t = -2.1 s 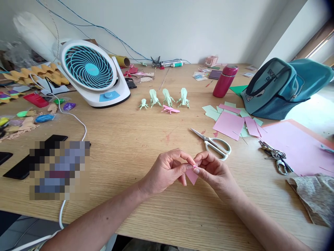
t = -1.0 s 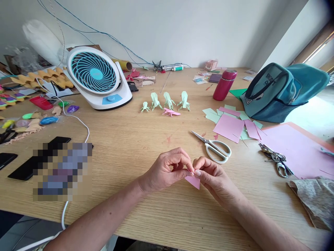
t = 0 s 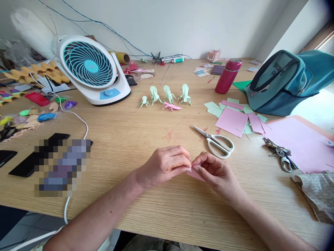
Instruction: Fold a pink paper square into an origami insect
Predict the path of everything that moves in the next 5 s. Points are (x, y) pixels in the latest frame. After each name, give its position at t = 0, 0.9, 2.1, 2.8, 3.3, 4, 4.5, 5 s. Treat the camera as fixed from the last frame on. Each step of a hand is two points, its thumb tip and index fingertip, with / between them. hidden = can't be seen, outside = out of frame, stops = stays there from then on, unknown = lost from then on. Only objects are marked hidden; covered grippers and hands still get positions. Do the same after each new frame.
pink folded origami paper: (194, 174) (193, 174) (191, 173) (191, 171) (190, 170) (188, 171) (187, 174) (188, 177)
left hand: (191, 169)/(191, 172) (190, 164)/(188, 168) (195, 163)/(189, 167) (194, 160)/(191, 165) (194, 161)/(189, 166) (194, 163)/(188, 168) stops
right hand: (194, 166)/(193, 167) (193, 168)/(194, 162) (189, 167)/(191, 173) (188, 167)/(191, 173) (186, 168)/(190, 176) (184, 168)/(190, 177) (184, 169)/(190, 179) (187, 169)/(191, 183)

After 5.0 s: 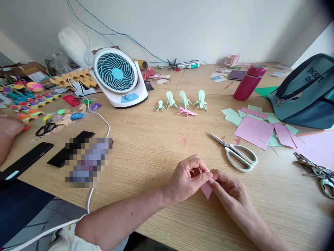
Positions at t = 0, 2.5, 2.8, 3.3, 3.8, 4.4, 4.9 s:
pink folded origami paper: (207, 188) (224, 206) (220, 208) (214, 174) (207, 176) (209, 175) (204, 183)
left hand: (214, 174)/(207, 180) (220, 216)/(216, 212) (219, 197)/(218, 205) (215, 173)/(211, 169) (215, 171)/(208, 173) (214, 172)/(205, 172) (216, 180)/(205, 178)
right hand: (207, 178)/(210, 194) (227, 204)/(224, 204) (215, 197)/(215, 202) (213, 175)/(214, 177) (207, 176)/(209, 180) (202, 181)/(209, 189) (202, 185)/(208, 195)

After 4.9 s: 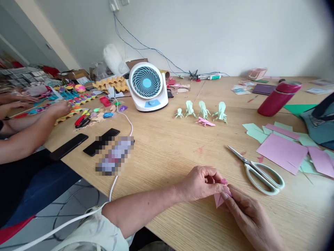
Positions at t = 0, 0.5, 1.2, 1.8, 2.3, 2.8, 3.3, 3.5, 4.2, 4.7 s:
pink folded origami paper: (221, 195) (220, 196) (225, 192) (222, 191) (219, 187) (219, 192) stops
left hand: (236, 194)/(222, 190) (234, 193)/(220, 190) (235, 191)/(218, 187) (234, 186)/(217, 181) (227, 177)/(216, 176) (236, 193)/(222, 187) (229, 184)/(224, 187) (228, 183)/(223, 184) (224, 181)/(225, 185) (226, 182)/(221, 186)
right hand: (218, 197)/(224, 210) (220, 196)/(228, 214) (214, 201)/(221, 212) (215, 205)/(225, 224) (237, 192)/(248, 219) (233, 195)/(235, 202) (221, 183)/(221, 186) (221, 184)/(220, 187) (222, 183)/(223, 192) (222, 185)/(223, 189)

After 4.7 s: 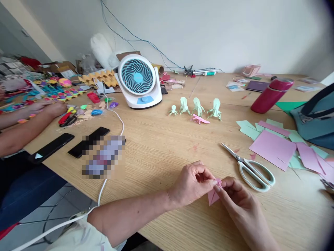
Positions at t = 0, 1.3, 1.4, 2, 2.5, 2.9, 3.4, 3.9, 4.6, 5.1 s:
pink folded origami paper: (214, 193) (216, 196) (214, 192) (215, 195) (217, 197) (218, 193) (220, 193) (225, 196) (224, 201) (224, 203)
left hand: (219, 182)/(214, 186) (216, 179)/(214, 185) (216, 180)/(214, 186) (217, 182)/(215, 186) (216, 184)/(217, 181) (216, 183)/(218, 182) (215, 182)/(220, 182) (212, 179)/(226, 183) (223, 180)/(215, 184) (227, 186)/(215, 187)
right hand: (215, 185)/(216, 189) (220, 183)/(221, 189) (220, 184)/(221, 189) (217, 188)/(217, 189) (220, 184)/(219, 189) (220, 182)/(220, 186) (221, 180)/(220, 187) (224, 179)/(222, 185) (219, 186)/(219, 190) (216, 185)/(217, 191)

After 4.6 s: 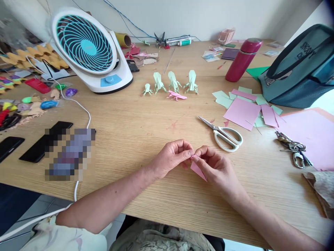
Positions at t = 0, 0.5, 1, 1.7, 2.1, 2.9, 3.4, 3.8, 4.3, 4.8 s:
pink folded origami paper: (198, 168) (198, 170) (198, 168) (198, 165) (197, 164) (195, 162) (193, 164) (196, 161) (194, 163) (194, 159)
right hand: (193, 156)/(194, 160) (190, 156)/(193, 161) (192, 155)/(195, 159) (194, 153)/(196, 158) (193, 154)/(197, 155) (194, 155)/(196, 152) (192, 158)/(194, 153) (195, 154)/(199, 150) (193, 156)/(196, 150) (188, 162)/(192, 170)

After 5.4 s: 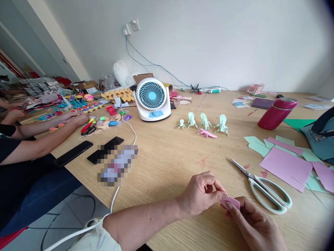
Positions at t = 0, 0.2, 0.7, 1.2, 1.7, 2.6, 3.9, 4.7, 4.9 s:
pink folded origami paper: (231, 203) (230, 200) (228, 194) (226, 194) (224, 193) (223, 199) stops
left hand: (235, 197)/(224, 197) (232, 194)/(222, 196) (232, 194)/(219, 193) (225, 191)/(217, 191) (233, 191)/(219, 195) (228, 186)/(223, 201) (227, 191)/(227, 190) (231, 191)/(231, 183) (228, 189)/(229, 182)
right hand: (225, 206)/(227, 215) (226, 207)/(228, 215) (228, 202)/(227, 212) (222, 204)/(222, 215) (221, 209)/(223, 223) (235, 208)/(226, 194) (240, 206)/(231, 200) (240, 208)/(229, 203) (242, 208)/(226, 202)

